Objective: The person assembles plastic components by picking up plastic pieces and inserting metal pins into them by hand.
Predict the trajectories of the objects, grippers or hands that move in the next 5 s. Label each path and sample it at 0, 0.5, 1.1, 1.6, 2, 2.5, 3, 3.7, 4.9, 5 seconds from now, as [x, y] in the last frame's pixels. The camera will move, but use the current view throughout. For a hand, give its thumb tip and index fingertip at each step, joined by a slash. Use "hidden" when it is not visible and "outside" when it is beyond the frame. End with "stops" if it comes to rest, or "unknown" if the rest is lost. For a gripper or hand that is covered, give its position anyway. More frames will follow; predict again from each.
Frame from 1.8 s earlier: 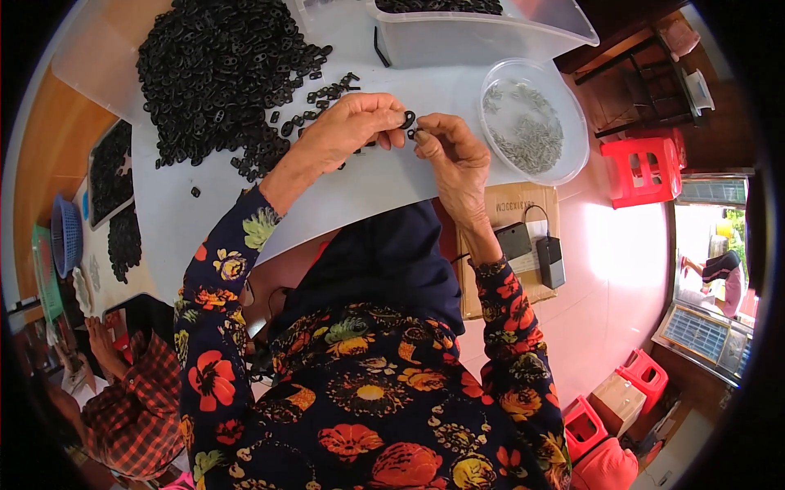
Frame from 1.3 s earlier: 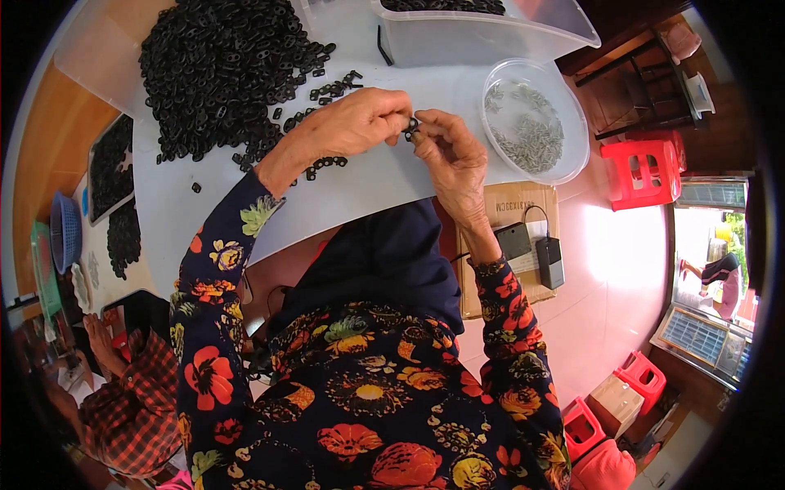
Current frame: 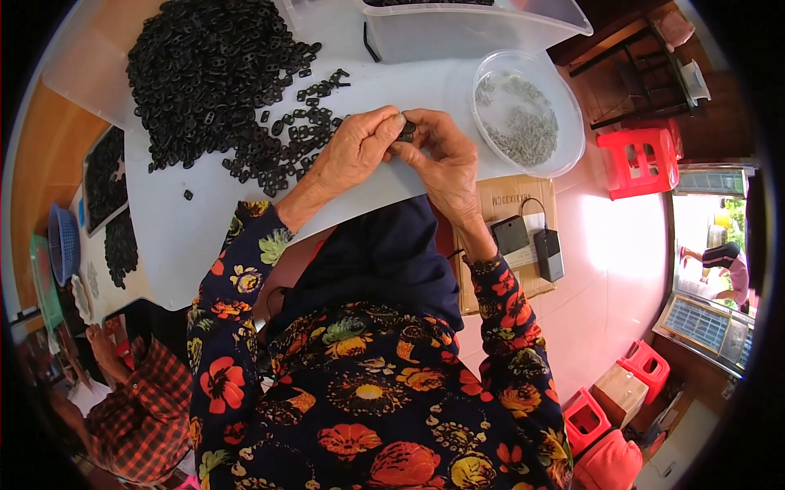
black oval plastic piece: [407, 129] [407, 136] [406, 137] [410, 139] [431, 89] hidden hidden hidden hidden hidden
left hand: [404, 118]/[392, 138] [404, 125]/[389, 142] [409, 129]/[387, 146] [406, 125]/[391, 144] [398, 127]/[394, 152] [399, 165]/[392, 184] [408, 168]/[401, 182] [412, 168]/[407, 181] [357, 109]/[378, 137] [365, 115]/[383, 141]
right hand: [396, 144]/[405, 118] [393, 150]/[406, 130] [395, 147]/[408, 135] [394, 148]/[408, 134] [415, 100]/[432, 84] [342, 76]/[344, 75] [294, 124]/[280, 114] [306, 115]/[296, 105] [386, 118]/[385, 108] [389, 127]/[387, 119]

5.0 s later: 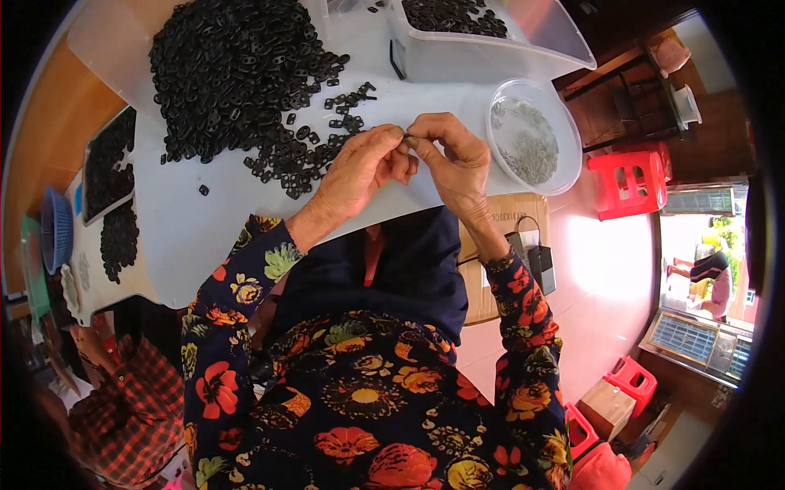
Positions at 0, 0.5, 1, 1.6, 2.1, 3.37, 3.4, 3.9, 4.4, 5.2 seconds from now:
small black plastic buckle frame: [405, 135] [397, 140] [400, 159] [406, 164] [405, 165] [403, 165] [403, 165] [403, 165] [406, 164] [410, 160]
left hand: [394, 127]/[408, 153] [392, 150]/[393, 153] [394, 156]/[400, 162] [400, 163]/[404, 168] stops
right hand: [413, 140]/[413, 133] [407, 141]/[408, 138] [509, 110]/[506, 103] [516, 110]/[508, 104] [519, 107]/[513, 103] [530, 115]/[529, 111] [531, 117]/[530, 113] [536, 124]/[533, 120] [534, 124]/[532, 123] [429, 149]/[428, 144]

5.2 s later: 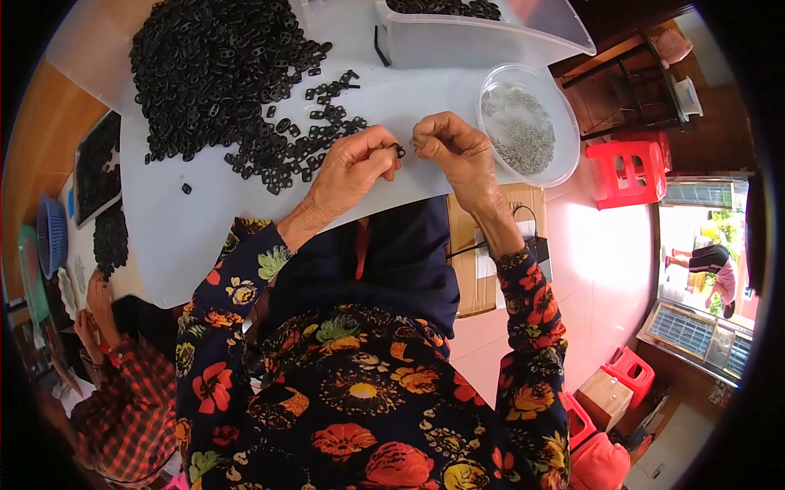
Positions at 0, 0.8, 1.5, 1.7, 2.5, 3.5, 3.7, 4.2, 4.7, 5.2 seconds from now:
small black plastic buckle frame: [399, 151] [398, 146] [394, 142] [395, 141] [409, 134] [399, 133] stops
black oval plastic piece: hidden hidden hidden hidden hidden [386, 129] [390, 112] [398, 113] [404, 117] [409, 119]
small metal pin: [413, 141] [400, 138] [398, 135] hidden hidden hidden hidden hidden hidden hidden
left hand: [389, 153]/[392, 161] [388, 151]/[386, 158] [388, 151]/[386, 157] [390, 149]/[389, 156] [280, 124]/[277, 118] [384, 125]/[395, 124] [385, 114]/[392, 112] [390, 110]/[396, 124] [393, 114]/[388, 124] [404, 114]/[391, 138]
right hand: [419, 139]/[418, 134] [408, 140]/[408, 128] [406, 126]/[401, 132] [399, 127]/[396, 132] [414, 128]/[409, 129] [406, 131]/[401, 128] [410, 131]/[405, 122] [408, 134]/[410, 117] [408, 134]/[412, 109] [412, 133]/[416, 108]

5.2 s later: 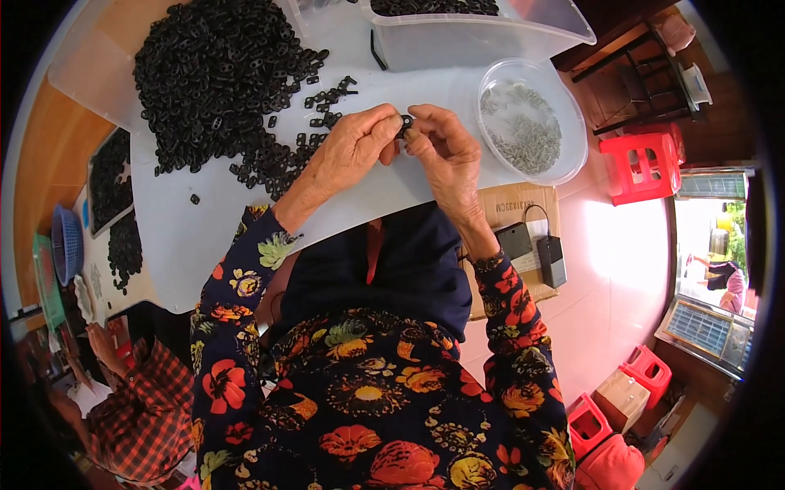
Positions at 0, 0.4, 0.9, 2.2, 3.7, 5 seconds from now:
black oval plastic piece: [406, 122] [403, 133] [392, 148] [397, 152] hidden hidden
left hand: [400, 118]/[390, 142] [397, 121]/[393, 141] [389, 136]/[375, 159] [392, 139]/[378, 160] [401, 181]/[389, 201] [386, 159]/[391, 173]
right hand: [410, 137]/[412, 111] [389, 148]/[400, 119] [383, 161]/[396, 139] [383, 162]/[402, 150] outside [365, 112]/[367, 109]

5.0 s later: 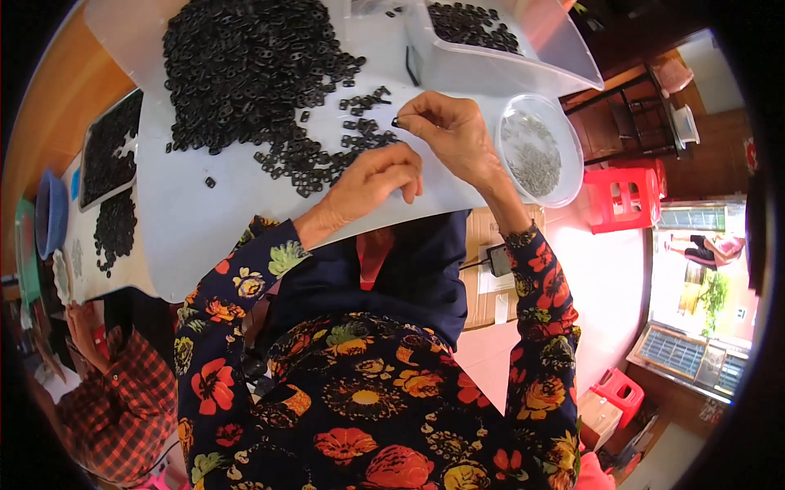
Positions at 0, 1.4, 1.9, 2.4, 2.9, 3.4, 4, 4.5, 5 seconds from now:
small black plastic buckle frame: [396, 122] [404, 167] [406, 168] [407, 169] [415, 165] [414, 163] [412, 162] [400, 156] hidden
small metal pin: hidden hidden hidden hidden [429, 163] [418, 157] [415, 155] hidden hidden
left hand: [414, 169]/[416, 182] [398, 166]/[406, 172] [403, 166]/[407, 173] [401, 170]/[407, 174] [409, 167]/[412, 174] [405, 167]/[409, 173] [403, 166]/[407, 172] [393, 164]/[395, 171] [388, 152]/[390, 163]
right hand: [402, 122]/[403, 119] [528, 127]/[524, 120] [541, 125]/[539, 120] [535, 138]/[535, 135] [438, 164]/[432, 161] [426, 157]/[426, 140] [424, 157]/[424, 141] [418, 160]/[418, 147] [406, 150]/[406, 157]

